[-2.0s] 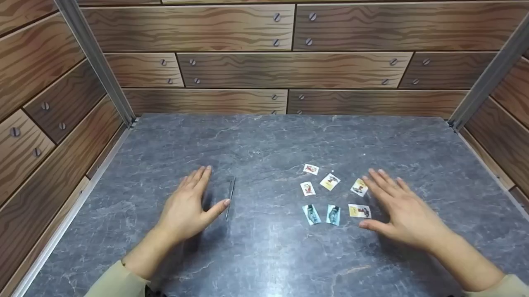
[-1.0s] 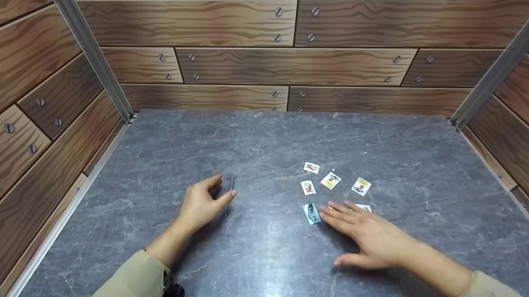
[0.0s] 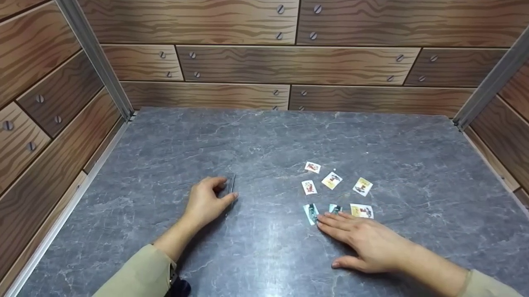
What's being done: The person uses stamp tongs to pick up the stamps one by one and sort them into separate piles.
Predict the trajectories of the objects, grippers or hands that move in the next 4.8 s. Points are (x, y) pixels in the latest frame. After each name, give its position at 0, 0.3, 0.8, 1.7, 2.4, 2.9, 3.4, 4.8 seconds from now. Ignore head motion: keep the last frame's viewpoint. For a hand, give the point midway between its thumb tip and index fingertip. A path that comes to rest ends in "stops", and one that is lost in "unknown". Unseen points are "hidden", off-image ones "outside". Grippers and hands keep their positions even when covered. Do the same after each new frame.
metal stamp tongs: (231, 192) (230, 192) (232, 190) (238, 187) (251, 189) (266, 190) (275, 192) (283, 197)
left hand: (240, 190) (242, 192) (241, 191) (248, 189) (262, 192) (273, 194) (284, 197) (291, 203)

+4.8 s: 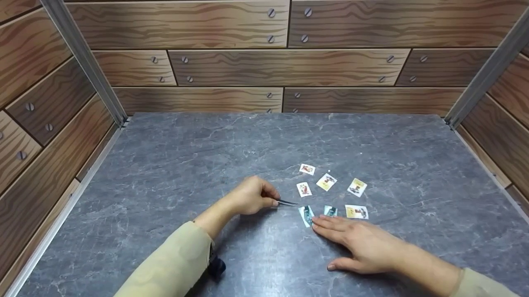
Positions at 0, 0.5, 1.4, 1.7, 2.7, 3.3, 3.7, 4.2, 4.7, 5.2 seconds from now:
metal stamp tongs: (278, 200) (278, 201) (279, 203) (279, 203) (279, 204) (275, 204) (270, 202) (259, 198) (244, 191) (224, 183)
teal postage stamp: (307, 216) (307, 216) (307, 216) (307, 216) (306, 215) (304, 214) (299, 211) (288, 207) (273, 196) (253, 185)
left hand: (286, 205) (286, 206) (287, 208) (287, 208) (286, 208) (282, 208) (277, 205) (268, 202) (252, 195) (232, 188)

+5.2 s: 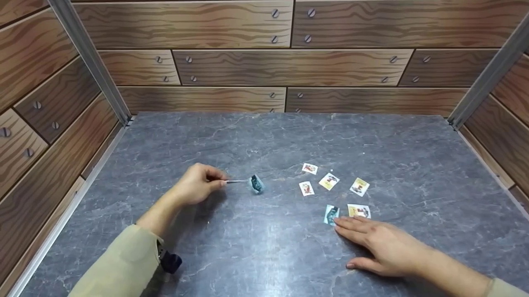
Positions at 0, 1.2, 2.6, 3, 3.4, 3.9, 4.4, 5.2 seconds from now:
metal stamp tongs: (227, 181) (194, 165) (180, 169) (179, 169) (179, 169) (177, 167) (183, 160) (240, 165)
teal postage stamp: (256, 184) (221, 159) (204, 160) stops
left hand: (235, 186) (203, 171) (189, 175) (189, 174) (188, 174) (187, 172) (193, 165) (250, 170)

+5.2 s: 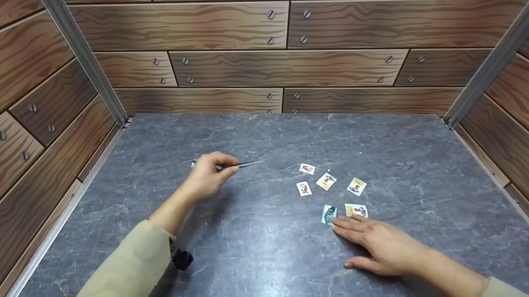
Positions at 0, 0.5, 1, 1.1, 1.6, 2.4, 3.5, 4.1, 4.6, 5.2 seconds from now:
metal stamp tongs: (237, 166) (275, 185) (291, 195) (292, 195) (299, 195) (304, 198) stops
left hand: (247, 171) (283, 190) (297, 199) (299, 200) (306, 200) (310, 203) stops

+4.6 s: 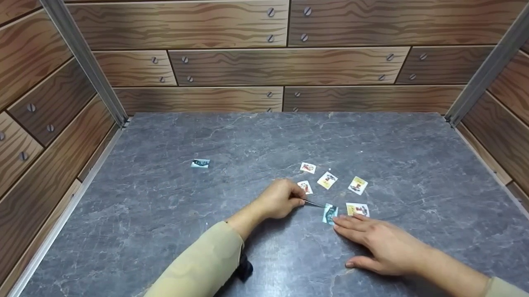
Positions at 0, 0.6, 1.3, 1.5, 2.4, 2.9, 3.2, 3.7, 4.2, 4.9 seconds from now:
metal stamp tongs: (306, 200) (306, 201) (306, 200) (306, 200) (295, 196) (274, 187) (263, 184) (244, 178) (226, 173) (202, 164)
teal postage stamp: (330, 214) (330, 214) (330, 214) (330, 214) (319, 207) (299, 195) (289, 191) (271, 182) (253, 174) (229, 162)
left hand: (312, 205) (311, 205) (311, 204) (311, 204) (300, 200) (281, 192) (269, 189) (251, 183) (234, 178) (211, 169)
right hand: (344, 245) (344, 246) (344, 246) (344, 246) (343, 241) (333, 224) (326, 219) unknown

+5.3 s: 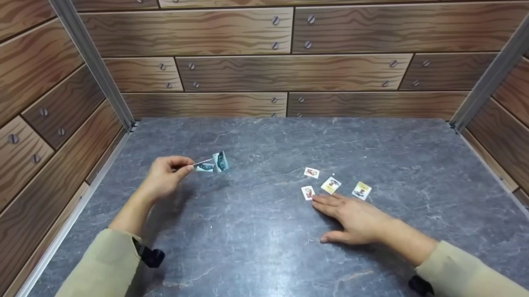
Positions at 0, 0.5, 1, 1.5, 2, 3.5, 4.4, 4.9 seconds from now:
metal stamp tongs: (195, 164) (186, 165) (181, 166) (179, 169) stops
teal postage stamp: (221, 162) (211, 159) (205, 161) (202, 165) (200, 165) stops
left hand: (204, 171) (194, 169) (190, 171) (188, 174) stops

